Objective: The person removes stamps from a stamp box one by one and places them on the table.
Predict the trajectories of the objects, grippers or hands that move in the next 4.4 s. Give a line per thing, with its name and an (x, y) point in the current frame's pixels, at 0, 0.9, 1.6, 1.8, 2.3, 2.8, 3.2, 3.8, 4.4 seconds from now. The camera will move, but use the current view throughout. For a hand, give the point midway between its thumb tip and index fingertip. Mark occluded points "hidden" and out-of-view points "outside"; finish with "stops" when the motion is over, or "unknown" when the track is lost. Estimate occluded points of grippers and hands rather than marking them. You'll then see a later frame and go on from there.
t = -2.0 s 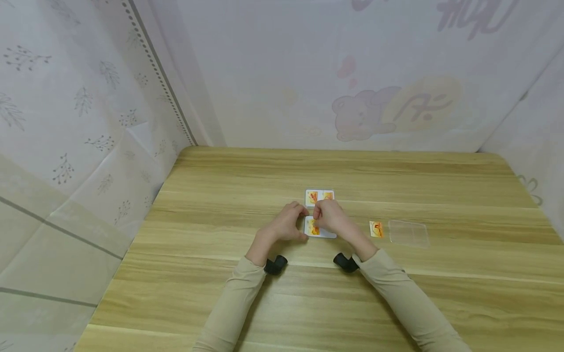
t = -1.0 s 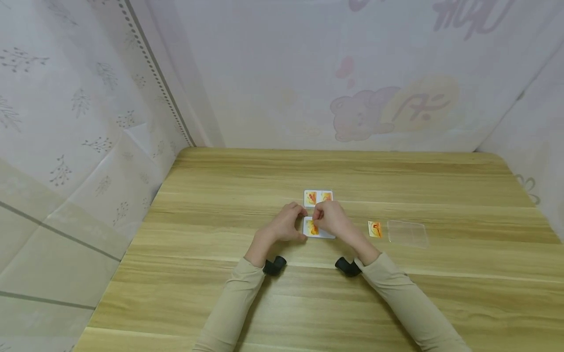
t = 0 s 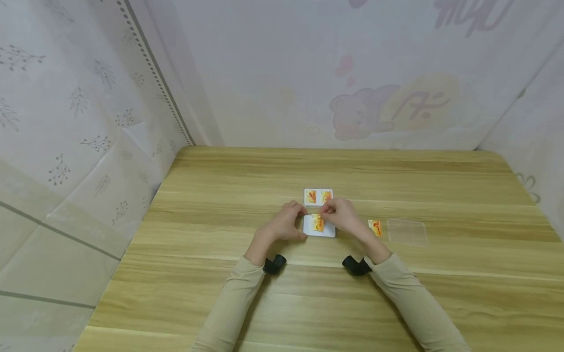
yellow-orange stamp: (317, 223) (324, 223) (331, 223) (333, 223) (339, 223) (347, 223) (352, 224) stops
right hand: (316, 216) (322, 217) (328, 216) (330, 217) (336, 216) (345, 216) (349, 218) stops

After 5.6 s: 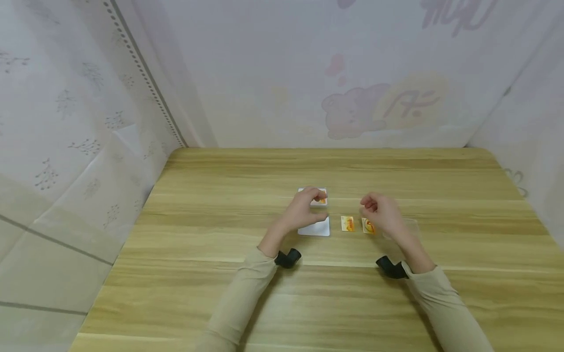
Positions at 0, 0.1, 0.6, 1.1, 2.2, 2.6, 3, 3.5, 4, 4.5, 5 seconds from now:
clear plastic box lid: (404, 230) (404, 230) (404, 230) (404, 230) (401, 228) (401, 228) (400, 228) (398, 227) (391, 224) (380, 222) (362, 220)
left hand: (320, 207) (326, 206) (349, 209) (370, 215) (385, 226) (384, 228) (384, 227) (383, 224) (376, 220) (363, 219) (346, 219)
right hand: (356, 208) (360, 209) (377, 213) (390, 218) (403, 227) (404, 231) (404, 231) (404, 230) (397, 227) (385, 225) (367, 224)

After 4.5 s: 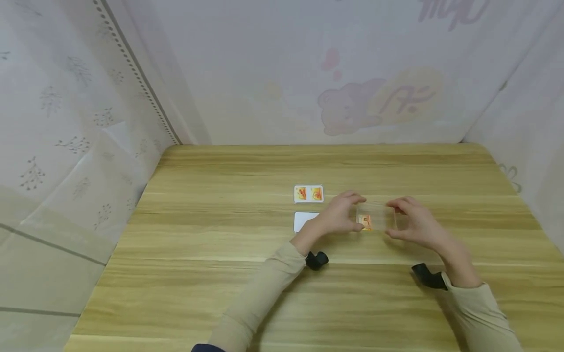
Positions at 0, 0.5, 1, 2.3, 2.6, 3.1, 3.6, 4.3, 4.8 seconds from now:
clear plastic box lid: (376, 217) (359, 216) (343, 217) (309, 218) stops
left hand: (359, 215) (343, 215) (327, 215) (293, 220) (291, 221) (292, 221) (292, 221) (292, 222) (285, 205)
right hand: (381, 220) (364, 219) (349, 218) (314, 222) (312, 223) (312, 225) (312, 225) (310, 225) (314, 209)

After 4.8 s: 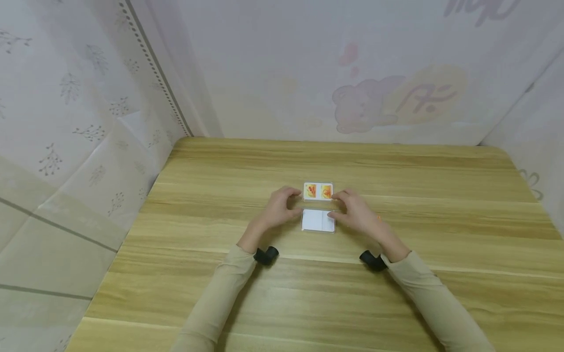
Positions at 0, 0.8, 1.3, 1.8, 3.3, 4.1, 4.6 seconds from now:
clear plastic box lid: (318, 191) (318, 191) (319, 191) (319, 191) (319, 188) (338, 190) (354, 191)
left hand: (295, 203) (299, 191) stops
right hand: (324, 208) (323, 192) (321, 192) (319, 193) (324, 190) (343, 193) (358, 193)

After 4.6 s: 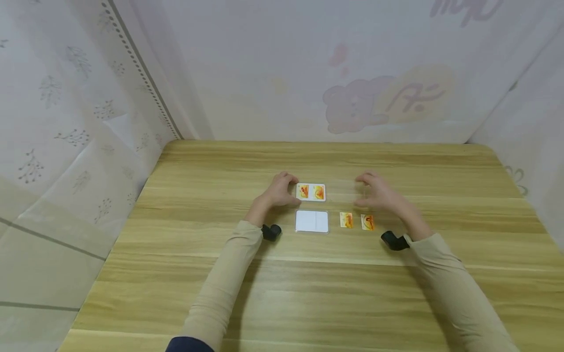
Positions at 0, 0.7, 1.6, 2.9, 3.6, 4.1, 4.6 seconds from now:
clear plastic box lid: (346, 191) (366, 192) (386, 194) (394, 198) stops
right hand: (350, 193) (367, 195) (389, 197) (396, 200) (391, 197) (383, 193) (367, 189)

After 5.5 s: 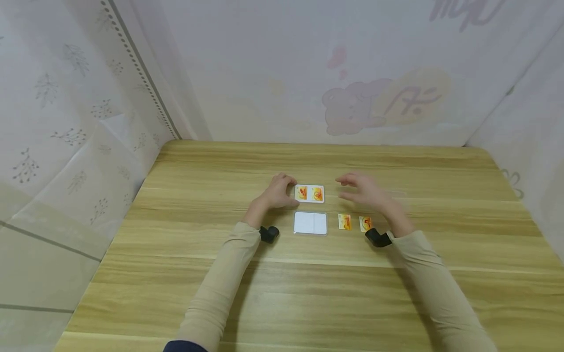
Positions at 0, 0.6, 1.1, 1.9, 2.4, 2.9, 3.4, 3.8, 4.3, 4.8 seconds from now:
yellow-orange stamp: (317, 194) (317, 194) (317, 194) (317, 194) (317, 194) (317, 194) (317, 194) (318, 193) (323, 192) (335, 193)
right hand: (332, 189) (315, 189) (311, 190) (312, 192) (312, 191) (313, 191) (313, 190) (315, 187) (321, 187) (334, 186)

